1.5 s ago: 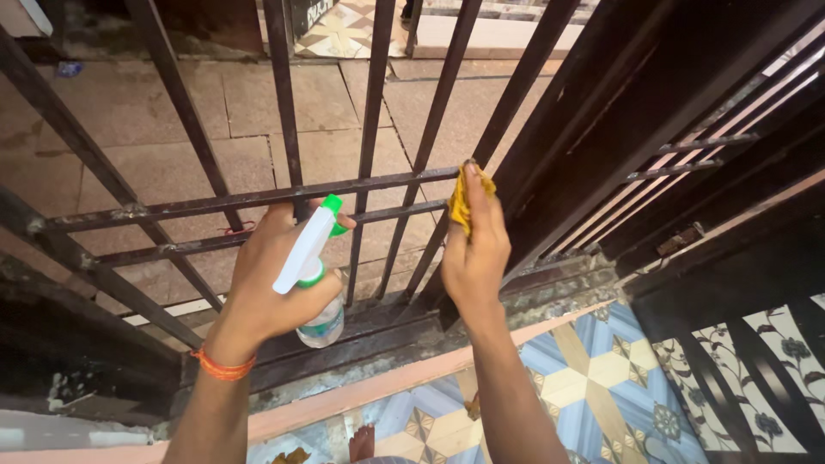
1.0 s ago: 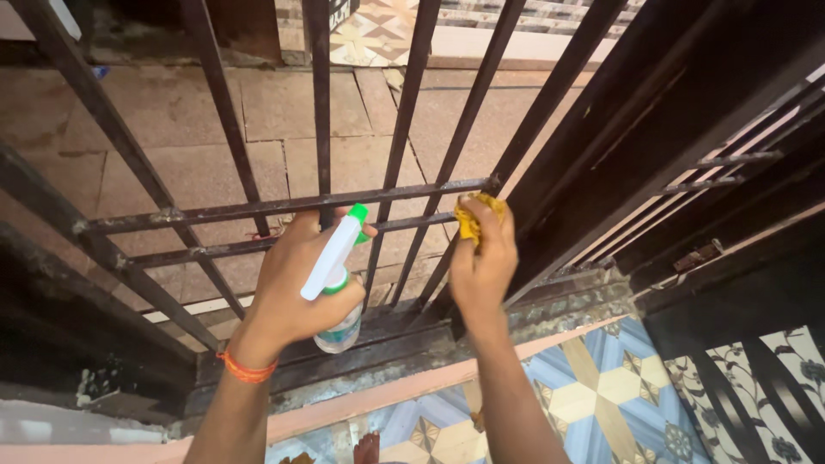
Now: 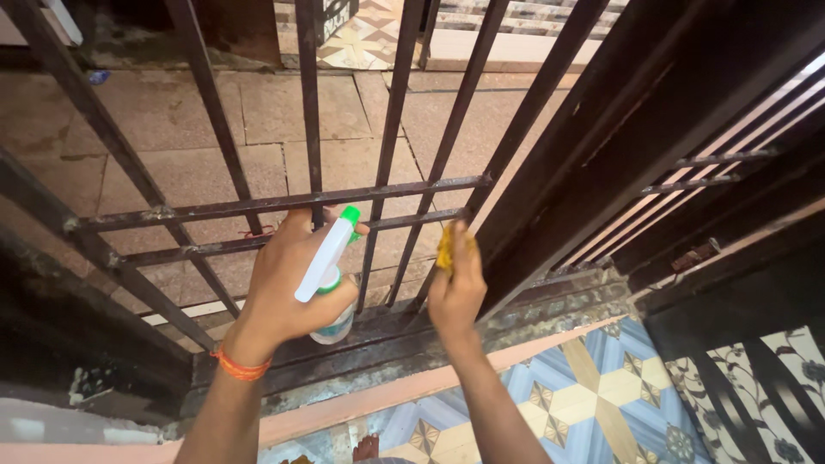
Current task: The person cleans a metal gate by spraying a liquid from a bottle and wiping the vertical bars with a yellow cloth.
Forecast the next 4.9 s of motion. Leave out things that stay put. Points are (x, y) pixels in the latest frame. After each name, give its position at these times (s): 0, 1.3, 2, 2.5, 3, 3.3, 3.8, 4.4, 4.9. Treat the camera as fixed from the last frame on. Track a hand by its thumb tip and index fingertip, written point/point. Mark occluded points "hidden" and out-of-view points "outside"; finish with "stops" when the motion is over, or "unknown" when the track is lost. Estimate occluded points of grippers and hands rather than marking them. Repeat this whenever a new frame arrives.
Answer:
clear spray bottle with white and green trigger: (330, 278) (383, 383) (385, 362) (349, 365) (355, 410) (322, 419) (332, 399) (311, 410) (324, 422)
yellow cloth: (451, 249) (404, 398) (411, 412) (406, 393) (427, 371) (433, 361) (440, 255) (451, 234) (421, 270)
left hand: (342, 280)/(360, 227) (399, 369)/(412, 338) (411, 365)/(419, 319) (374, 360)/(376, 320) (361, 413)/(357, 385) (333, 430)/(337, 378) (349, 394)/(356, 346) (332, 406)/(335, 359) (341, 426)/(359, 378)
right hand: (452, 262)/(462, 219) (416, 410)/(402, 384) (408, 413)/(402, 379) (420, 411)/(404, 379) (434, 385)/(425, 354) (438, 375)/(431, 343) (444, 272)/(437, 234) (455, 252)/(449, 217) (420, 281)/(418, 262)

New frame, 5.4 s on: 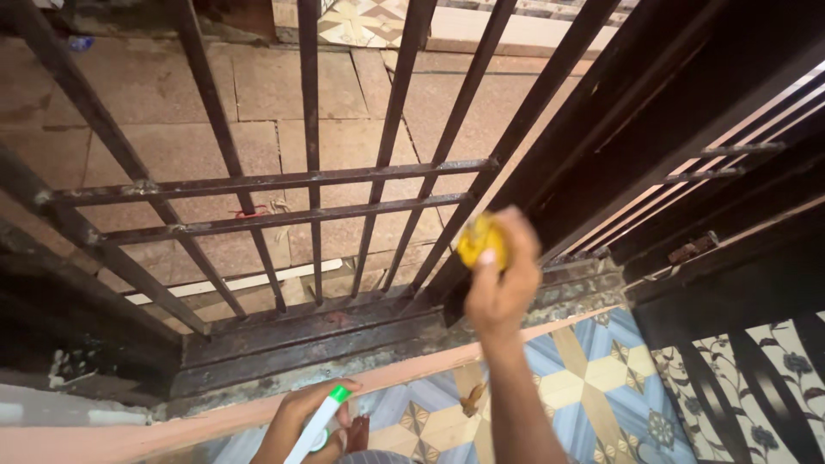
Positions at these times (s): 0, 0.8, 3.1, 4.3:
clear spray bottle with white and green trigger: (317, 430) (332, 417) (349, 421) (358, 418)
yellow cloth: (481, 242) (490, 142) (569, 47) (506, 136)
left hand: (335, 435)/(357, 390) (343, 423)/(376, 381) (360, 428)/(394, 383) (366, 424)/(405, 386)
right hand: (492, 248)/(497, 220) (479, 156)/(471, 135) (552, 25)/(571, 26) (494, 136)/(559, 92)

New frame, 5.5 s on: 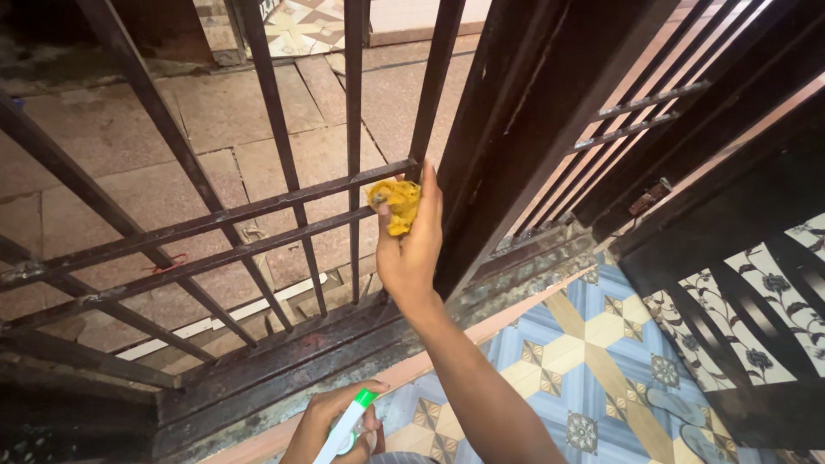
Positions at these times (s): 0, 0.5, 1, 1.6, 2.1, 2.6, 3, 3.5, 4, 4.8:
clear spray bottle with white and green trigger: (346, 432) (345, 432) (341, 419) (345, 420) (345, 423) (345, 424) (349, 422) (346, 424) (340, 425) (332, 418)
yellow cloth: (396, 204) (395, 248) (401, 235) (396, 259) (391, 266) (392, 278) (391, 274) (382, 301) (386, 286) (392, 273)
left hand: (356, 437)/(385, 393) (356, 433)/(381, 387) (360, 418)/(374, 368) (362, 420)/(376, 369) (363, 424)/(378, 374) (363, 422)/(378, 373) (363, 423)/(378, 372) (361, 423)/(375, 373) (357, 426)/(371, 375) (348, 418)/(357, 367)
right hand: (387, 201)/(426, 160) (395, 251)/(413, 217) (397, 234)/(418, 191) (384, 254)/(408, 222) (390, 250)/(398, 230) (387, 269)/(400, 238) (387, 255)/(396, 237) (383, 302)/(384, 265) (382, 270)/(389, 251) (387, 269)/(409, 240)

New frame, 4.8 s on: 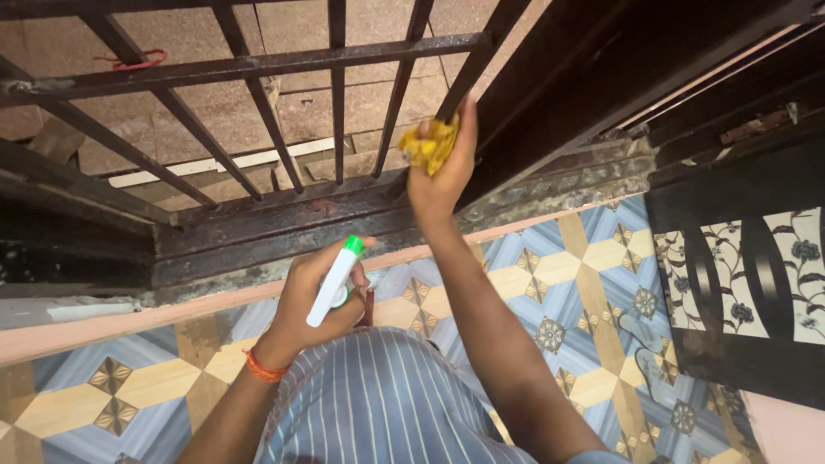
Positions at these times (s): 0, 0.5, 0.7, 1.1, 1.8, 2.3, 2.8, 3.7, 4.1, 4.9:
clear spray bottle with white and green trigger: (338, 290) (331, 290) (328, 289) (329, 294) (321, 295) (320, 295) (315, 297) (303, 304) stops
yellow cloth: (429, 144) (412, 173) (427, 210) (372, 125) (386, 117) (366, 169) (383, 111) (319, 111) (335, 155) (324, 161)
left hand: (355, 294)/(373, 244) (350, 291)/(365, 242) (348, 290)/(361, 239) (347, 295)/(361, 244) (342, 298)/(353, 247) (340, 296)/(353, 246) (337, 299)/(348, 247) (324, 304)/(333, 253) stops
right hand: (424, 138)/(461, 106) (406, 177)/(420, 153) (423, 205)/(436, 176) (362, 119)/(403, 76) (380, 121)/(415, 78) (364, 168)/(373, 128) (370, 96)/(407, 56) (318, 91)/(344, 49) (326, 135)/(334, 111) (314, 152)/(321, 118)

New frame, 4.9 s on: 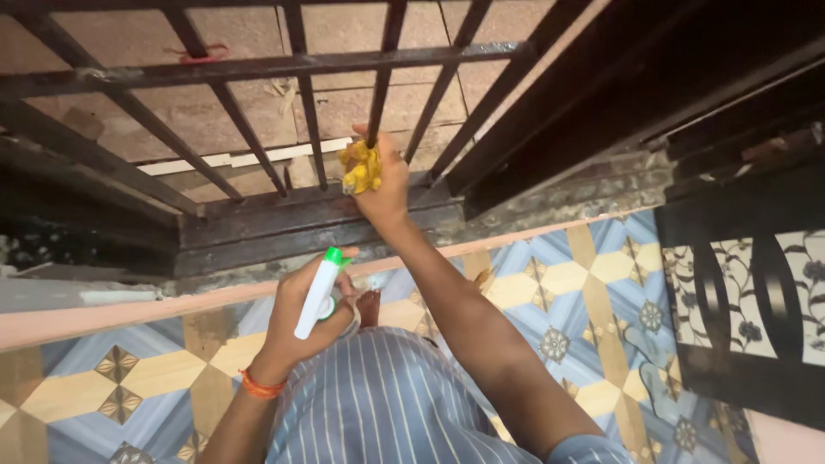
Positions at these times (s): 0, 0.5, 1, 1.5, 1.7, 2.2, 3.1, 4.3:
clear spray bottle with white and green trigger: (324, 302) (331, 303) (321, 238) (335, 209) (334, 201) (326, 187) (309, 186) (299, 194)
yellow cloth: (361, 166) (372, 143) (373, 185) (382, 138) (378, 156) (382, 153) (381, 136) (365, 174)
left hand: (345, 302)/(358, 254) (351, 305)/(364, 257) (343, 236)/(343, 185) (352, 205)/(351, 151) (350, 201)/(352, 149) (343, 192)/(353, 138) (329, 194)/(344, 129) (315, 200)/(339, 149)
right hand: (353, 157)/(363, 126) (365, 124)/(383, 93) (367, 184)/(374, 145) (370, 134)/(386, 90) (364, 154)/(376, 118) (374, 148)/(384, 112) (370, 131)/(386, 90) (349, 164)/(361, 128)

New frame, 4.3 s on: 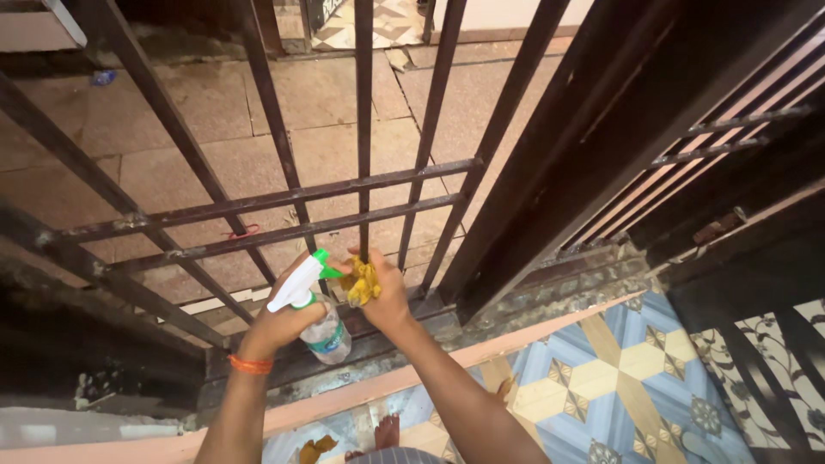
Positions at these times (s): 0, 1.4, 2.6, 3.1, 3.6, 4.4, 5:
clear spray bottle with white and green trigger: (309, 305) (315, 298) (316, 281) (312, 275) (312, 283) (315, 282) (322, 285)
yellow cloth: (360, 281) (400, 237) (391, 257) (388, 243) (445, 245) (433, 311) (602, 53)
left hand: (323, 308)/(337, 265) (326, 303)/(340, 260) (329, 284)/(340, 238) (328, 279)/(343, 240) (325, 287)/(337, 248) (329, 281)/(337, 240) (332, 282)/(341, 244)
right hand: (346, 275)/(352, 247) (395, 231)/(404, 206) (378, 254)/(386, 225) (380, 242)/(393, 213) (421, 236)/(460, 196) (429, 295)/(453, 270) (612, 37)/(613, 7)

